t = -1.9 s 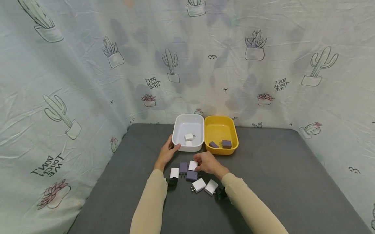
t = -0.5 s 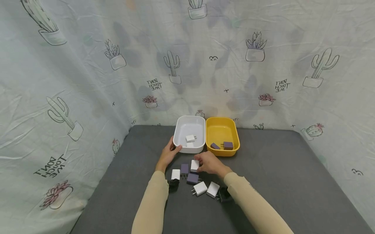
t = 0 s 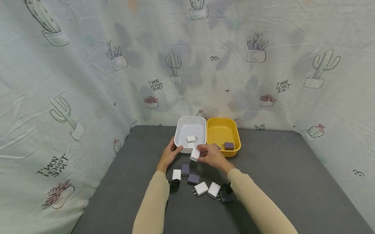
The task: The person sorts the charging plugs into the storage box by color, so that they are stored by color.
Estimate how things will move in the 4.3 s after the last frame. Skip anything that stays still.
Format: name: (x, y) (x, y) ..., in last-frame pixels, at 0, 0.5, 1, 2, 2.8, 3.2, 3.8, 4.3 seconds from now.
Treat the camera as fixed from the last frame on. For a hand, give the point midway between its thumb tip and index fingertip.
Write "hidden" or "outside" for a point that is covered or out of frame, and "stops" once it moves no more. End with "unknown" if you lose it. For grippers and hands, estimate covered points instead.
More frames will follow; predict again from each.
white charging plug: (195, 155) (200, 146) (201, 140) (194, 143) stops
right hand: (194, 155) (199, 145) (201, 140) (204, 140) (200, 155) (194, 165) (191, 174) (191, 180)

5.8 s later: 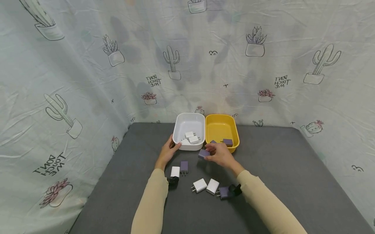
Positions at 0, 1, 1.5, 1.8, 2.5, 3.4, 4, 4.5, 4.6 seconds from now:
purple charging plug: (204, 154) (221, 141) (225, 142) (228, 138) stops
right hand: (203, 154) (222, 140) (228, 138) (225, 141) (214, 156) (210, 173) (208, 184) stops

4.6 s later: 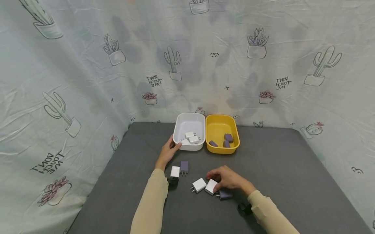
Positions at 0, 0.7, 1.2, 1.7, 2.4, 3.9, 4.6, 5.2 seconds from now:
white charging plug: (212, 187) (209, 186) (208, 187) (205, 172) (200, 159) (198, 135) (194, 142) (194, 142)
right hand: (208, 186) (207, 185) (209, 185) (206, 172) (202, 159) (201, 133) (201, 132) (200, 142)

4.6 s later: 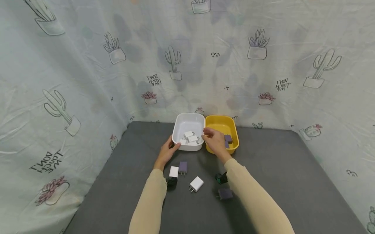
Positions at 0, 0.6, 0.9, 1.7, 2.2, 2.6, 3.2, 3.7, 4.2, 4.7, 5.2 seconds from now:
white charging plug: (197, 183) (197, 183) (197, 183) (197, 183) (197, 183) (196, 183) (196, 183) (195, 178) (195, 166) (198, 153) (201, 139)
right hand: (201, 133) (199, 143) (201, 148) (198, 161) (196, 170) (195, 180) (197, 182) (196, 178) (196, 165) (200, 152) (203, 140)

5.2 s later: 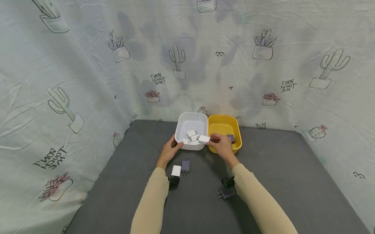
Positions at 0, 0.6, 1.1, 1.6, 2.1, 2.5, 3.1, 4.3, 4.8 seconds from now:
right hand: (206, 140) (206, 136) (206, 130) (210, 131) (211, 136) (204, 140) (189, 157) (186, 167) (189, 163)

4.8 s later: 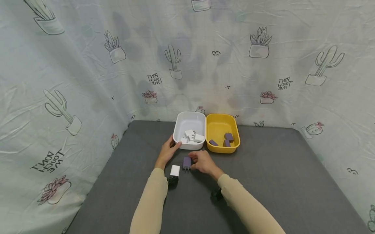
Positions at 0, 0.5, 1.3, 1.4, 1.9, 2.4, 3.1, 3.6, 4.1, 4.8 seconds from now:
purple charging plug: (187, 162) (191, 155) (208, 135) (211, 134) (217, 132) (220, 137) stops
right hand: (187, 163) (192, 155) (210, 136) (213, 134) (220, 133) (226, 132) (226, 139) (223, 150) (224, 166) (225, 185)

